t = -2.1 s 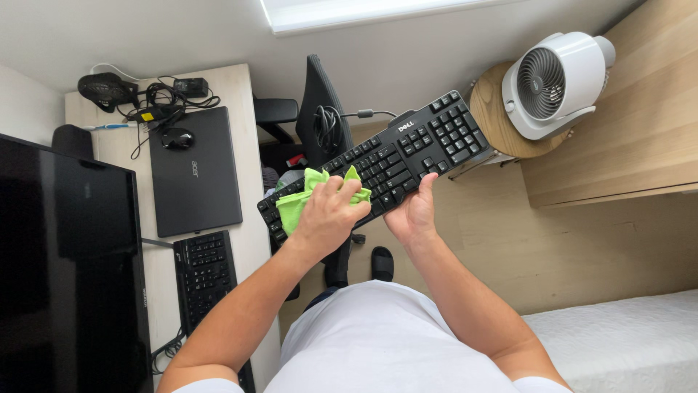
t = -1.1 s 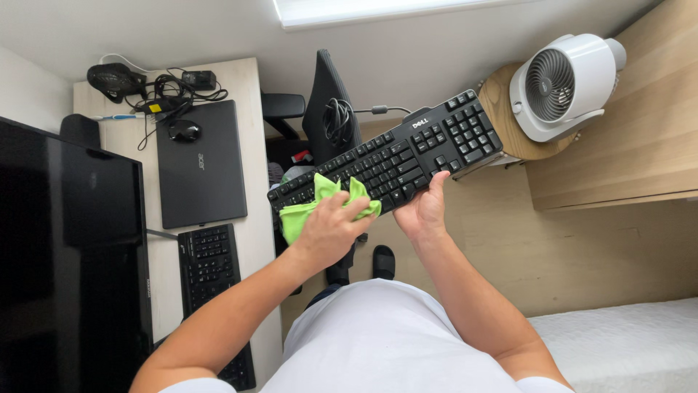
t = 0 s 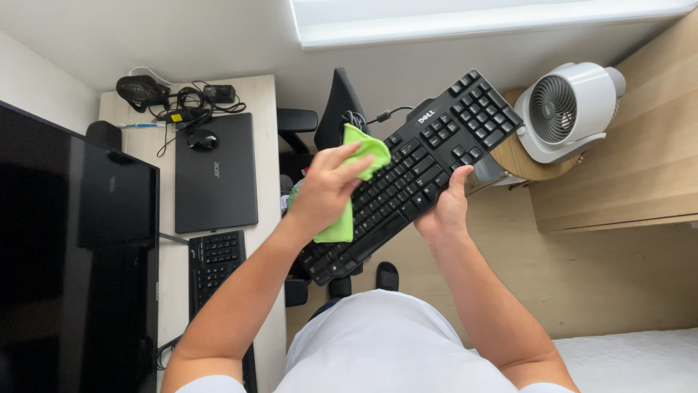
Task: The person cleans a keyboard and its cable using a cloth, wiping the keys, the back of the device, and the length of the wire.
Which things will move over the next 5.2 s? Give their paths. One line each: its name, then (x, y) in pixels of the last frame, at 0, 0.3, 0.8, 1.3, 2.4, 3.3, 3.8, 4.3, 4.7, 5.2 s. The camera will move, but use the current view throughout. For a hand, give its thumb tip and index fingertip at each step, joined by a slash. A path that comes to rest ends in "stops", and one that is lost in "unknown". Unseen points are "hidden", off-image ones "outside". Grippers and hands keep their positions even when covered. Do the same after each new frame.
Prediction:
black Dell wired keyboard: (406, 178) (419, 162) (399, 149) (372, 168) (380, 210) (376, 215) (374, 221) (376, 215) (378, 209) (378, 206)
green microfiber cloth: (351, 180) (361, 182) (372, 180) (336, 181) (336, 177) (350, 186) (349, 192) (368, 193) (396, 194) (402, 191)
left hand: (354, 180)/(365, 155) (388, 170)/(381, 128) (378, 145)/(377, 121) (319, 149)/(328, 129) (354, 193)/(354, 174) (382, 200)/(384, 189) (385, 208)/(386, 195) (398, 203)/(402, 189) (419, 201)/(423, 185) (421, 199)/(420, 185)
right hand: (471, 166)/(426, 151) (483, 158)/(438, 136) (416, 137)/(380, 145) (385, 142)/(373, 146) (385, 198)/(407, 181) (393, 198)/(405, 189) (394, 204)/(406, 191) (475, 211)/(482, 184) (482, 200)/(482, 179) (483, 197)/(482, 178)

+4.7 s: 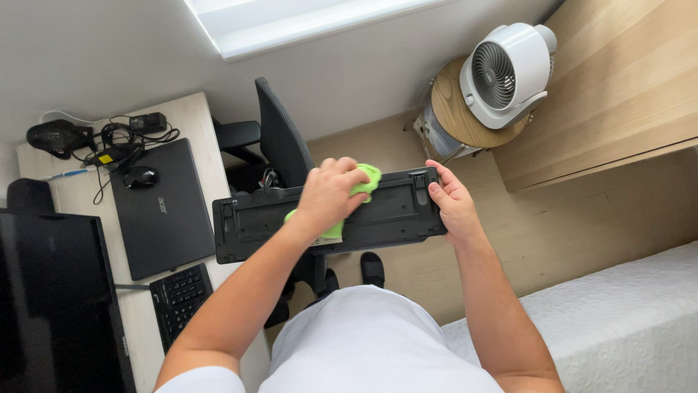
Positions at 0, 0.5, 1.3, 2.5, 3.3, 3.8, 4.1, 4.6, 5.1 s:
green microfiber cloth: (344, 196) (349, 192) (410, 188) (399, 197) (398, 194) (385, 206) (394, 207) (391, 206) (383, 195)
left hand: (368, 198)/(367, 182) (369, 196)/(365, 182) (412, 220)/(435, 209) (402, 236)/(418, 233) (416, 226)/(439, 215) (395, 219)/(416, 213) (380, 183)/(388, 164) (385, 196)/(378, 180) (379, 225)/(379, 205)
right hand: (429, 182)/(426, 162) (430, 180)/(427, 160) (458, 168)/(424, 161) (476, 183)/(431, 167) (482, 172)/(427, 163) (441, 172)/(427, 162) (430, 176)/(427, 162) stops

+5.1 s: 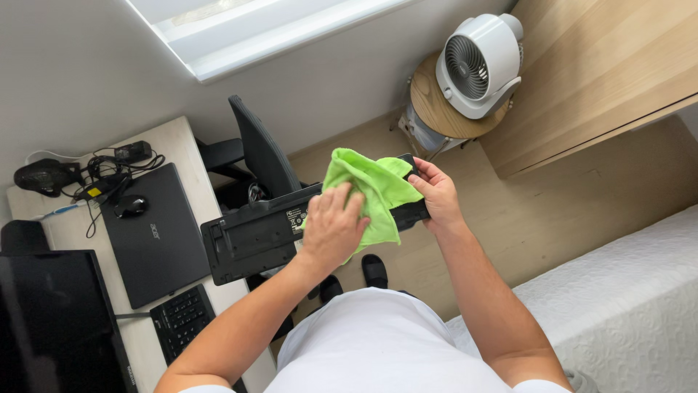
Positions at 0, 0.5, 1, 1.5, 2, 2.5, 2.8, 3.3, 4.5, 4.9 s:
green microfiber cloth: (368, 196) (383, 193) (377, 197) (374, 196) (376, 193) (376, 198) (347, 214) (336, 218) (316, 207) (307, 208)
left hand: (367, 226)/(364, 207) (397, 228)/(400, 184) (378, 218)/(384, 185) (372, 206)/(385, 183) (397, 225)/(399, 189) (384, 237)/(398, 201) (350, 246)/(375, 232) (346, 248)/(370, 238) (332, 215)/(329, 183) (315, 214)/(321, 189)
right hand: (411, 178)/(409, 160) (417, 170)/(409, 161) (419, 173)/(411, 162) (417, 175)/(410, 163) (419, 171)/(412, 159) (416, 168)/(409, 155) (417, 170)/(411, 156) (415, 170)/(410, 155) (409, 169)/(407, 149) (332, 179)/(338, 179)

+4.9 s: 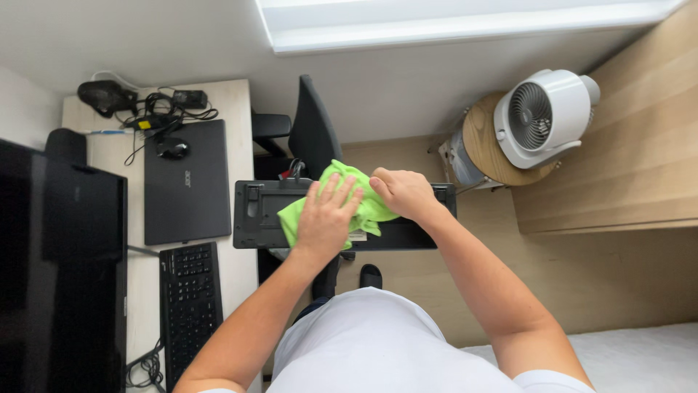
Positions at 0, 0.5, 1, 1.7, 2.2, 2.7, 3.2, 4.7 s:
green microfiber cloth: (340, 203) (324, 208) (318, 207) (274, 206) (292, 216) (292, 216) (271, 205) (269, 211)
left hand: (347, 211)/(360, 189) (335, 207)/(341, 187) (331, 198)/(332, 188) (277, 222)/(276, 201) (326, 228)/(325, 203) (313, 237)/(320, 214) (282, 225)/(268, 198) (278, 210)/(275, 192)
right hand: (371, 182)/(375, 184) (368, 199)/(378, 185) (370, 196)/(380, 182) (368, 196)/(380, 181) (365, 196)/(378, 182) (366, 199)/(378, 186) (365, 193)/(377, 180) (316, 203)/(323, 186)

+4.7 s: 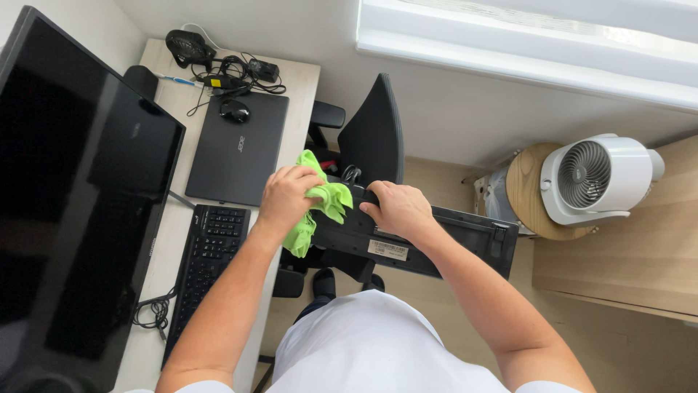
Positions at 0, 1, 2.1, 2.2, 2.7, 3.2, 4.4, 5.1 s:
green microfiber cloth: (316, 200) (320, 199) (341, 200) (342, 202) (332, 204) (310, 211) (325, 209) (311, 197)
left hand: (325, 201)/(328, 184) (339, 189)/(339, 185) (351, 210)/(344, 172) (348, 208)/(346, 173) (337, 185)/(325, 168) (304, 195)/(301, 185) (297, 193)/(298, 186) (287, 183)/(287, 174)
right hand: (363, 206)/(373, 192) (363, 208)/(375, 194) (377, 205)/(374, 190) (378, 206)/(374, 192) (365, 206)/(377, 194) (368, 202)/(378, 186) (373, 191)/(384, 178) (377, 188)/(389, 173)

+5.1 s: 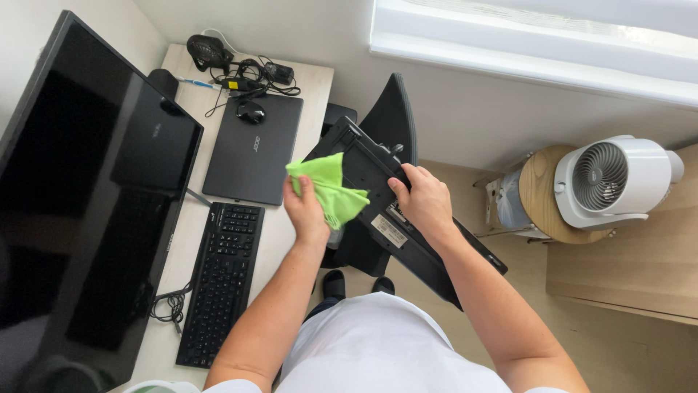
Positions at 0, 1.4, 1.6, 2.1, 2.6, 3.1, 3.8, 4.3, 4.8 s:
black Dell wired keyboard: (401, 211) (440, 204) (430, 196) (444, 198) (459, 202) (457, 196) (458, 206) (472, 217) (476, 249)
green microfiber cloth: (325, 189) (335, 191) (331, 175) (429, 166) (461, 195) (455, 212) (490, 187) (497, 212) (499, 173)
left hand: (303, 174)/(303, 166) (338, 175)/(335, 156) (316, 165)/(318, 150) (412, 147)/(398, 107) (464, 177)/(445, 136) (460, 196)/(446, 156) (516, 201)/(535, 170) (504, 218)/(522, 198) (510, 211)/(536, 168)
right hand: (390, 181)/(402, 167) (414, 188)/(424, 166) (417, 180)/(432, 159) (462, 170)/(462, 157) (478, 173)/(468, 166) (478, 166)/(467, 160) (506, 197)/(496, 162) (520, 208)/(489, 175) (501, 253)/(467, 204)

